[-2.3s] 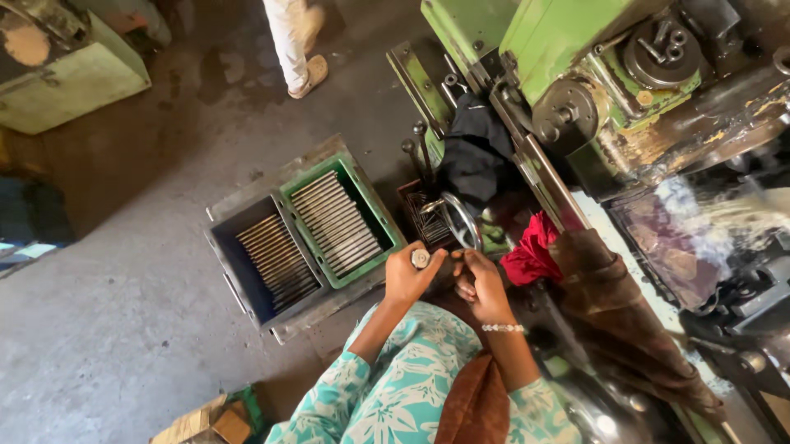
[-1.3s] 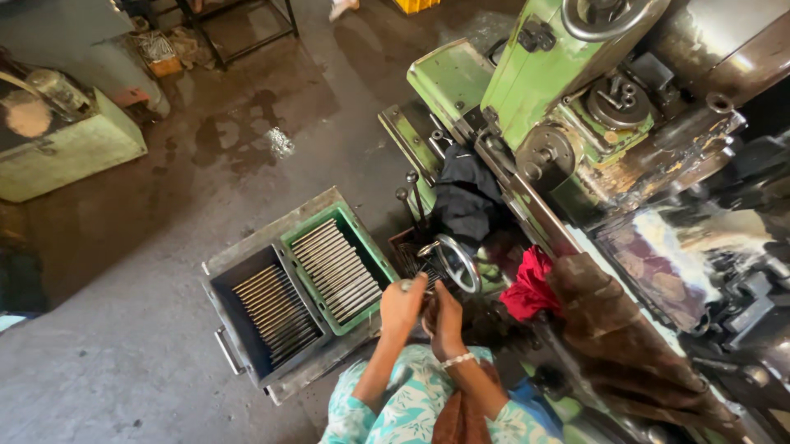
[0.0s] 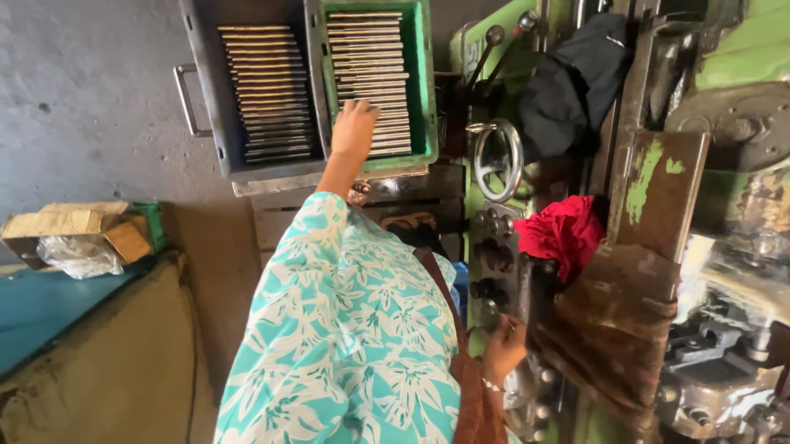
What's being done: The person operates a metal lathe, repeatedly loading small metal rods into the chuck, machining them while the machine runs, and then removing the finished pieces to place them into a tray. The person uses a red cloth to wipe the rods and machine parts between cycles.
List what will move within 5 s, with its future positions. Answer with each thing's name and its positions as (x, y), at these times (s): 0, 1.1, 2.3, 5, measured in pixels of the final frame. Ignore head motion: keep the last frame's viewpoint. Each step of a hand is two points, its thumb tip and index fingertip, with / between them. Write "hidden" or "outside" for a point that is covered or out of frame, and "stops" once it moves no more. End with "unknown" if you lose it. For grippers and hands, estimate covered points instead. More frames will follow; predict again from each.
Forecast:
small steel rod: hidden (282, 124) (446, 252) hidden
small metal driving clamp: (509, 326) (477, 296) (507, 240) hidden
left hand: (372, 118)/(382, 108) (309, 120)/(303, 111) (502, 231)/(512, 228) unknown
right hand: (504, 316)/(508, 317) (485, 292)/(492, 290) (506, 246)/(510, 242) (512, 225)/(523, 232)

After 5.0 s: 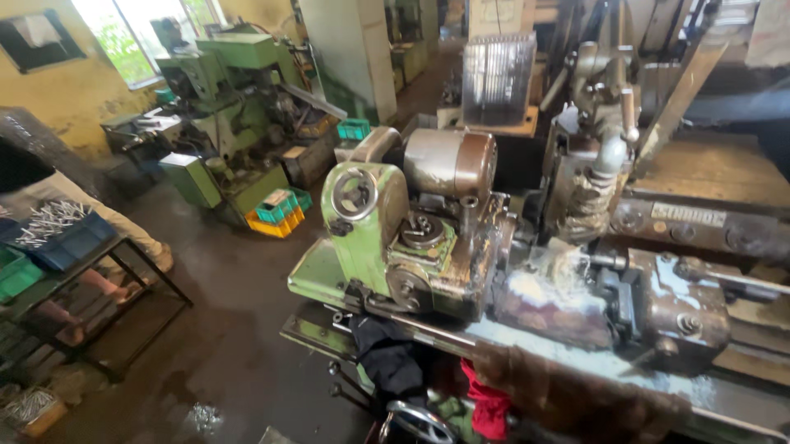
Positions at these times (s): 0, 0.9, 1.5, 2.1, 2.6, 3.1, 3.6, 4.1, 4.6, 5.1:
small steel rod: hidden hidden (588, 280) (587, 266) (573, 258) (570, 253) (573, 250) stops
small steel rod: (575, 255) (575, 255) (575, 255) (576, 266) (576, 274) (571, 268) (567, 267) (571, 277) (558, 286) (391, 436)
steel lever with black knob: (731, 276) (731, 276) (731, 276) (753, 297) (753, 292) (755, 292) (752, 305) (765, 290) stops
small metal driving clamp: hidden (539, 244) (539, 244) hidden hidden hidden (528, 275) (525, 271) (522, 266) (399, 429)
right hand: (462, 439)/(472, 430) (591, 346)/(610, 362) (736, 283)/(749, 287) outside outside outside outside outside outside outside

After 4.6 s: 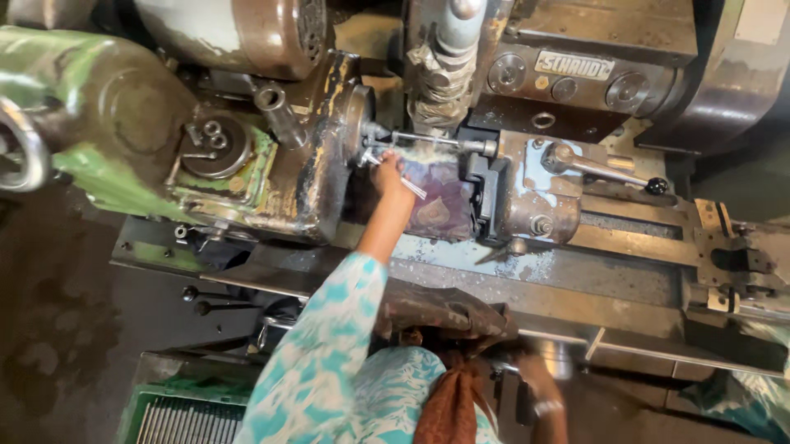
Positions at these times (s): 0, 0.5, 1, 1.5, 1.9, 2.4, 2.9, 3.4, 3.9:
small steel rod: (406, 184) (219, 400) (255, 389) outside (221, 428) outside outside hidden hidden
small metal driving clamp: (369, 158) (233, 382) (286, 368) outside (234, 419) (334, 378) (384, 369) (385, 381) (384, 381)
left hand: (398, 147)/(393, 144) (239, 375)/(223, 381) (267, 375)/(266, 383) outside (225, 414)/(231, 434) (248, 441)/(231, 429) (190, 443)/(190, 436) outside outside
right hand: (508, 352)/(519, 356) (445, 345)/(452, 342) (313, 345)/(305, 359) (277, 413)/(282, 430) (247, 413)/(248, 425) (340, 367)/(346, 361) (400, 353)/(407, 352) (393, 364)/(397, 359) (394, 367)/(397, 360)

